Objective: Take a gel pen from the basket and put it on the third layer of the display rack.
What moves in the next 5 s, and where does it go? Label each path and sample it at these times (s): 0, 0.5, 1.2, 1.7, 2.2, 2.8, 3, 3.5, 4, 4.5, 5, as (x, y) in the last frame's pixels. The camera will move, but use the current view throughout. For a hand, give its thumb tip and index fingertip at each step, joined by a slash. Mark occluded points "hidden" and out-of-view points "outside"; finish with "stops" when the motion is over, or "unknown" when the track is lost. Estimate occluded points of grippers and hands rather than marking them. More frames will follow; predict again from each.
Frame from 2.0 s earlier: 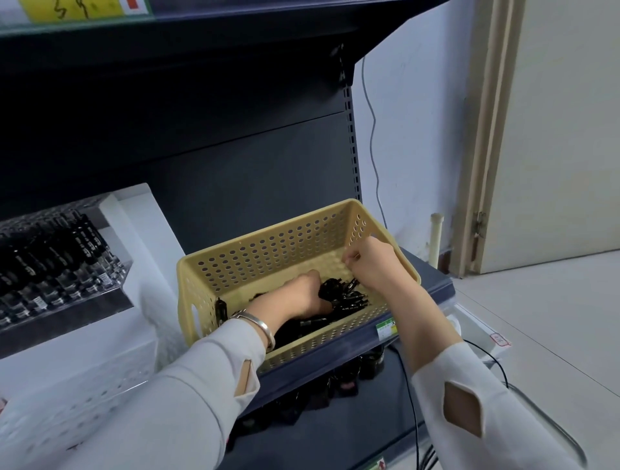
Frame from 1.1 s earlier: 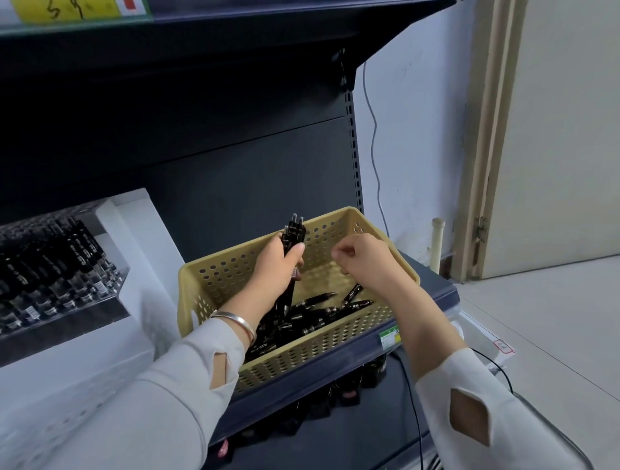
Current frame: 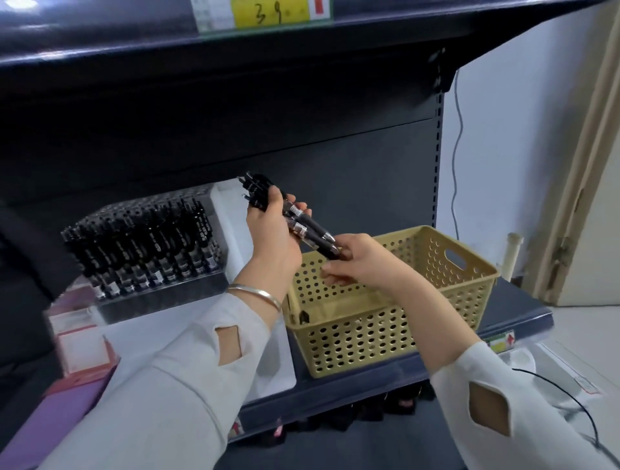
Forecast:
black gel pen: (312, 237) (310, 256) (158, 289) (151, 300) (203, 309) (209, 316) stops
black gel pen: (294, 217) (144, 221) outside outside (63, 358) (108, 371) (121, 364) (113, 350) (89, 354) (87, 344) (132, 343)
black gel pen: (294, 217) (213, 209) (141, 287) (123, 299) (162, 313) (173, 332) (178, 328) (169, 316) (162, 307) (154, 302) (156, 314)
black gel pen: (294, 217) (213, 209) (141, 287) (123, 299) (162, 313) (172, 335) (175, 333) (166, 326) (160, 319) (154, 312) (155, 319)
left hand: (276, 187)/(282, 194) (196, 175)/(200, 185) (177, 277)/(174, 264) (147, 286)/(148, 285) (174, 295)/(179, 291) (188, 298)/(187, 294) (193, 296)/(195, 289) (188, 282)/(192, 280) (188, 280)/(186, 277) (171, 273)/(170, 280) (167, 286)/(155, 285)
right hand: (324, 269)/(321, 256) (321, 276)/(319, 283) (164, 237)/(185, 256) (169, 224)/(167, 231) (209, 259)/(212, 259) (206, 276)/(212, 281) (209, 273)/(213, 281) (210, 269)/(215, 275) (185, 252)/(181, 257) (183, 258)/(175, 263) (194, 274)/(196, 277)

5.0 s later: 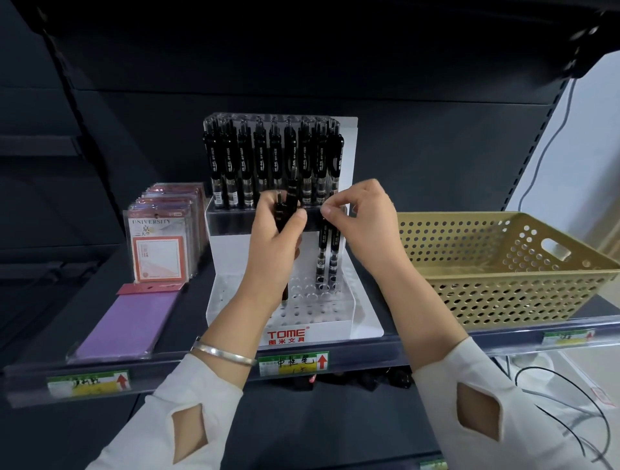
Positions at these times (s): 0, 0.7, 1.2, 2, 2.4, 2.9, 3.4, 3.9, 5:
black gel pen: (289, 233) (290, 230) (302, 201) (279, 260) (287, 242) (318, 213) (312, 233) (308, 249) (307, 251)
black gel pen: (288, 237) (288, 238) (300, 206) (254, 261) (259, 253) (261, 245) (270, 242) (273, 254) (286, 243)
left hand: (302, 208)/(299, 201) (295, 200)/(303, 196) (307, 185)/(306, 169) (220, 179)/(227, 178) (239, 188)/(248, 185) (275, 187)/(279, 193) (281, 211)/(288, 202) (284, 219)/(292, 207) (305, 214)/(309, 223)
right hand: (322, 203)/(320, 206) (327, 204)/(329, 202) (337, 191)/(333, 185) (252, 213)/(250, 222) (270, 191)/(273, 197) (329, 175)/(329, 172) (309, 192)/(311, 184) (294, 220)/(313, 211) (302, 186)/(292, 185)

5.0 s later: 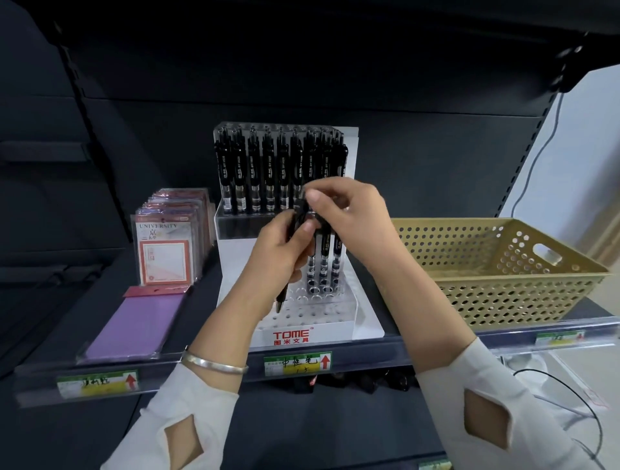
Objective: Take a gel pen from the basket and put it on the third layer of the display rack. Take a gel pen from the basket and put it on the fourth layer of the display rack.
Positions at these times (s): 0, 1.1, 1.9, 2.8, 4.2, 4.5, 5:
yellow perforated plastic basket: (490, 273) (490, 273) (490, 273) (490, 273) (496, 271) stops
black gel pen: hidden hidden hidden hidden (499, 264) (500, 231) (536, 219)
black gel pen: hidden hidden hidden hidden (478, 262) (465, 239) (462, 236)
black gel pen: hidden hidden hidden hidden (478, 262) (465, 239) (462, 236)
black gel pen: hidden hidden hidden hidden (478, 262) (465, 239) (462, 236)
left hand: (311, 220)/(315, 228) (294, 245)/(296, 240) (303, 247)/(288, 261) (460, 266)/(453, 261) (485, 275)/(478, 261) (482, 246)/(467, 233) (486, 243)/(472, 222)
right hand: (309, 193)/(299, 192) (294, 214)/(301, 212) (350, 202)/(338, 201) (487, 252)/(473, 257) (542, 237)/(536, 224) (548, 213)/(533, 212) (543, 204)/(535, 209)

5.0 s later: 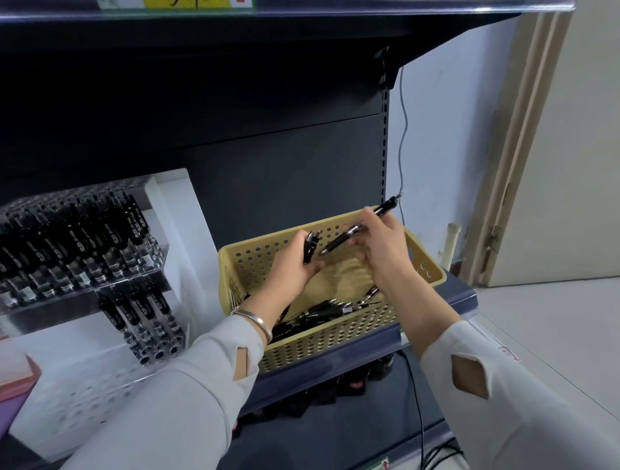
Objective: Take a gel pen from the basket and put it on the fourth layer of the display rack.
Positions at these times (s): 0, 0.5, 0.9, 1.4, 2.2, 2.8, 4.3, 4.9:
black gel pen: (359, 225) (306, 245) (302, 224) (292, 234) (298, 228) (176, 266) (9, 354) outside
black gel pen: (307, 254) (265, 238) (240, 225) (241, 237) (261, 250) (119, 292) outside outside
black gel pen: (307, 254) (270, 239) (252, 225) (255, 236) (275, 246) (170, 277) (32, 367) (0, 370)
black gel pen: (307, 254) (268, 239) (250, 226) (253, 236) (273, 246) (161, 278) (24, 370) outside
left hand: (328, 257)/(316, 237) (270, 205)/(266, 203) (228, 195)/(225, 194) (243, 209)/(230, 213) (272, 252)/(262, 244) (194, 251)/(192, 259) (43, 324)/(48, 322) (6, 325)/(33, 320)
right hand: (362, 210)/(356, 216) (298, 244)/(299, 247) (302, 227)/(295, 230) (275, 232)/(281, 235) (299, 208)/(291, 228) (204, 210)/(219, 243) (78, 288)/(91, 286) (15, 285)/(18, 279)

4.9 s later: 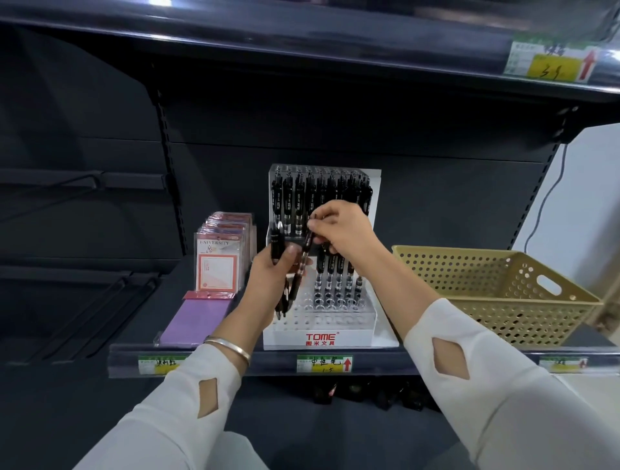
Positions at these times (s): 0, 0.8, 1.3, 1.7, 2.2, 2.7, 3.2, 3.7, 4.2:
black gel pen: (302, 264) (310, 250) (304, 268) (306, 252) (308, 266) (308, 267) (313, 284) stops
black gel pen: (281, 271) (271, 256) (276, 267) (276, 268) (285, 271) (291, 274) (300, 267) (310, 244) (283, 250)
black gel pen: (277, 271) (268, 259) (270, 271) (269, 270) (275, 276) (278, 276) (285, 270) (261, 272) (259, 259)
left hand: (294, 244)/(303, 246) (281, 227)/(289, 231) (285, 245)/(293, 249) (283, 245)/(282, 238) (292, 247)/(293, 243) (296, 252)/(301, 250) (303, 247)/(313, 250) (275, 246)/(280, 247) (270, 228)/(274, 229)
right hand: (308, 220)/(310, 217) (318, 217)/(321, 212) (301, 241)/(304, 234) (307, 219)/(310, 214) (307, 239)/(309, 238) (306, 241)/(315, 238) (301, 225)/(303, 228) (339, 226)/(340, 227) (304, 258)/(298, 265)

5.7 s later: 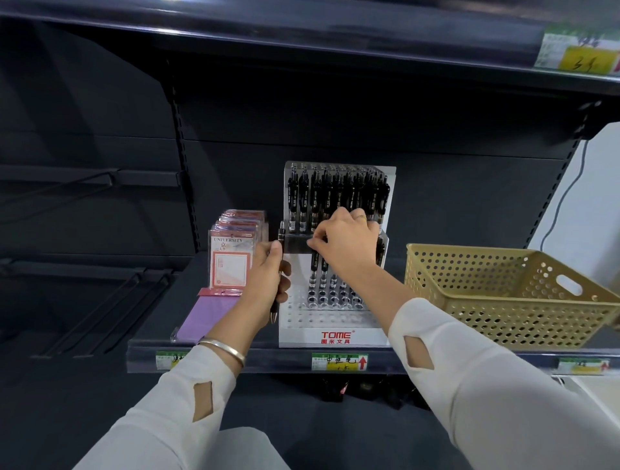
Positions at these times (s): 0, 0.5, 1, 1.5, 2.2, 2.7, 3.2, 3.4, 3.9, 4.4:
black gel pen: (277, 271) (292, 264) (310, 252) (313, 249) (303, 262) (324, 272) stops
left hand: (278, 241)/(283, 250) (292, 251)/(301, 248) (305, 253)/(304, 247) (289, 243)/(293, 233) (293, 266)/(296, 260) (306, 261)/(298, 261) (311, 243)/(309, 220) (328, 240)/(320, 229) stops
right hand: (307, 236)/(315, 235) (313, 213)/(308, 216) (309, 228)/(307, 230) (319, 204)/(313, 206) (304, 234)/(300, 237) (314, 231)/(311, 226) (333, 237)/(331, 230) (333, 237)/(336, 238) (334, 230)/(336, 237) (333, 231)/(336, 236)

